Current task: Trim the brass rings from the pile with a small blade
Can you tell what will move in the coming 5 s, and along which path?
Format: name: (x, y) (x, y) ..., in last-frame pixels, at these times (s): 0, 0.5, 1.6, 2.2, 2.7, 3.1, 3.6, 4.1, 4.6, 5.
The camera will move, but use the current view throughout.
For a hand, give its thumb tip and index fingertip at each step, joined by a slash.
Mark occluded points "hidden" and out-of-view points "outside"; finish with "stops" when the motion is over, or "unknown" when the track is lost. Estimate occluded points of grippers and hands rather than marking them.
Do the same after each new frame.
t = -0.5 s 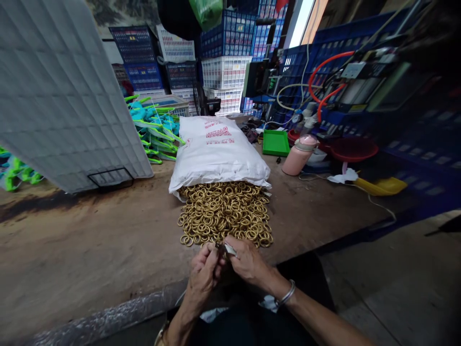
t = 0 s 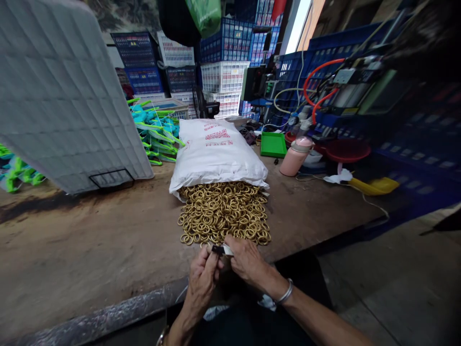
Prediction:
small blade with white handle: (223, 250) (227, 253) (225, 254) (225, 261) (238, 249) (237, 254) (244, 259) (235, 269) (233, 261) (210, 257)
brass ring: (212, 248) (213, 251) (214, 254) (200, 264) hidden hidden hidden hidden hidden hidden
brass ring: hidden hidden hidden hidden (222, 249) (224, 261) (234, 272) (233, 267) (236, 284) (206, 285)
left hand: (220, 249)/(220, 261) (214, 252)/(217, 260) (218, 264)/(221, 275) (199, 259)/(204, 254) (216, 256)/(216, 249) (227, 260)/(226, 263) (235, 269)/(236, 278) (233, 266)/(230, 269) (232, 286)/(230, 291) (205, 282)/(205, 282)
right hand: (236, 253)/(227, 249) (240, 263)/(228, 256) (239, 260)/(231, 255) (239, 267)/(230, 256) (228, 251)/(231, 259) (226, 256)/(230, 263) (235, 263)/(240, 273) (245, 276)/(236, 271) (244, 270)/(238, 260) (221, 263)/(213, 248)

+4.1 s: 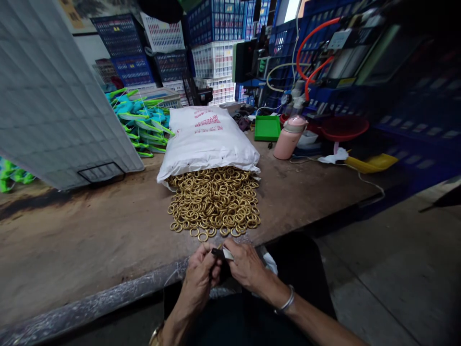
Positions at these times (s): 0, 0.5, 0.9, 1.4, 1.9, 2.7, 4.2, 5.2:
small blade with white handle: (223, 253) (222, 245) (200, 243) (212, 234) (216, 239) (217, 240) (189, 238) (200, 235)
brass ring: (218, 250) (218, 265) (190, 268) hidden hidden hidden hidden hidden
brass ring: hidden hidden hidden (206, 237) (205, 246) (204, 249) (169, 262) hidden
left hand: (217, 248)/(216, 252) (214, 267)/(214, 272) (188, 265)/(190, 265) (184, 251)/(185, 258) (204, 245)/(205, 254) (201, 249)/(204, 258) (166, 255)/(173, 252) (169, 254)/(173, 255)
right hand: (233, 259)/(225, 254) (233, 253)/(227, 244) (211, 248)/(203, 234) (211, 237)/(208, 235) (208, 239)/(211, 247) (208, 238)/(208, 249) (200, 240)/(198, 231) (204, 239)/(199, 238)

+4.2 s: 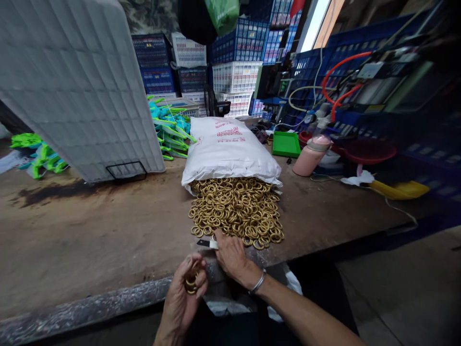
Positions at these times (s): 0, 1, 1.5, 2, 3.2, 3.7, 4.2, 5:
small blade with white handle: (209, 244) (220, 242) (238, 239) (241, 246) (248, 241) (250, 241) (252, 240) (247, 263)
brass ring: hidden hidden (224, 255) (231, 253) (234, 254) hidden hidden (241, 259)
left hand: (194, 258)/(200, 256) (197, 258)/(197, 259) (221, 250)/(220, 257) (232, 250)/(229, 262) (233, 258)/(234, 259) unknown
right hand: (219, 248)/(217, 238) (225, 247)/(219, 246) (226, 251)/(228, 256) (229, 247)/(229, 249) (237, 247)/(238, 253) unknown

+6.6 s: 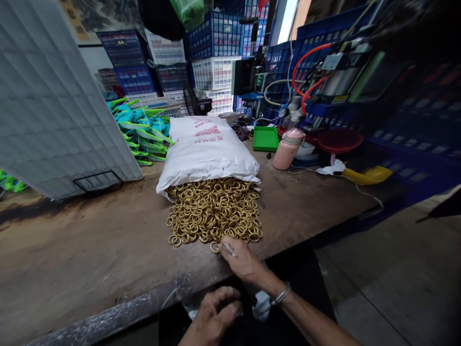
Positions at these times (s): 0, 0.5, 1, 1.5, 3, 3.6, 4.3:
small blade with white handle: (228, 248) (231, 249) (230, 251) (227, 259) (227, 247) (221, 247) (222, 256)
right hand: (222, 248)/(222, 255) (222, 258)/(225, 264) (220, 254)/(223, 261) (224, 258)/(221, 265) (216, 254)/(218, 260) (212, 250)/(216, 263) (219, 257)/(217, 263)

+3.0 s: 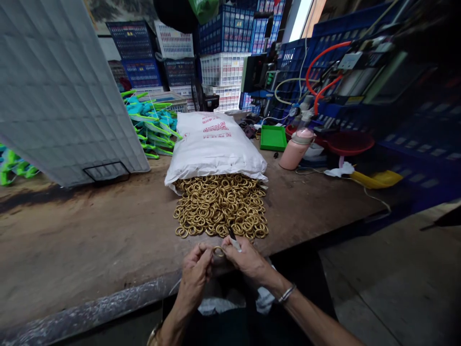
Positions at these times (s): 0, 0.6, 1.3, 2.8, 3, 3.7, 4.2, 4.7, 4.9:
small blade with white handle: (234, 240) (228, 240) (229, 250) (232, 226) (230, 227) (227, 226) (226, 231) (225, 234) (224, 238)
brass ring: (218, 252) (216, 253) (216, 249) (205, 257) hidden hidden hidden hidden hidden
brass ring: hidden hidden hidden hidden (217, 232) (214, 238) stops
left hand: (213, 247)/(213, 251) (216, 249)/(216, 257) (213, 250)/(214, 258) (206, 242)/(208, 243) (212, 237)/(211, 231) (211, 242)/(214, 241) (213, 236)/(215, 249) (210, 239)/(215, 250) (209, 239)/(214, 248)
right hand: (223, 247)/(225, 252) (219, 243)/(223, 256) (225, 250)/(223, 256) (227, 228)/(228, 234) (221, 230)/(225, 238) (217, 228)/(221, 238) (216, 229)/(221, 239) (217, 231)/(221, 242) (224, 239)/(220, 244)

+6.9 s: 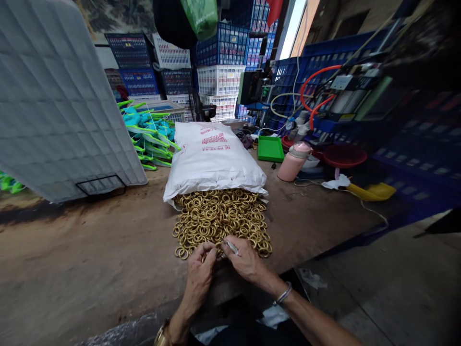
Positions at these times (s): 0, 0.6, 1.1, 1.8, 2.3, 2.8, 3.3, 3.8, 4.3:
small blade with white handle: (231, 247) (231, 241) (228, 241) (217, 256) (225, 237) (218, 248) (215, 259) (219, 251) (220, 254)
brass ring: (219, 247) (217, 247) (215, 252) (209, 255) (212, 268) (203, 270) hidden hidden hidden
right hand: (223, 244)/(231, 255) (219, 243)/(221, 251) (219, 245)/(216, 252) (228, 261)/(223, 256) (231, 244)/(227, 244) (208, 256)/(208, 264) (208, 259)/(207, 263) (207, 256)/(208, 264) (206, 258)/(212, 266)

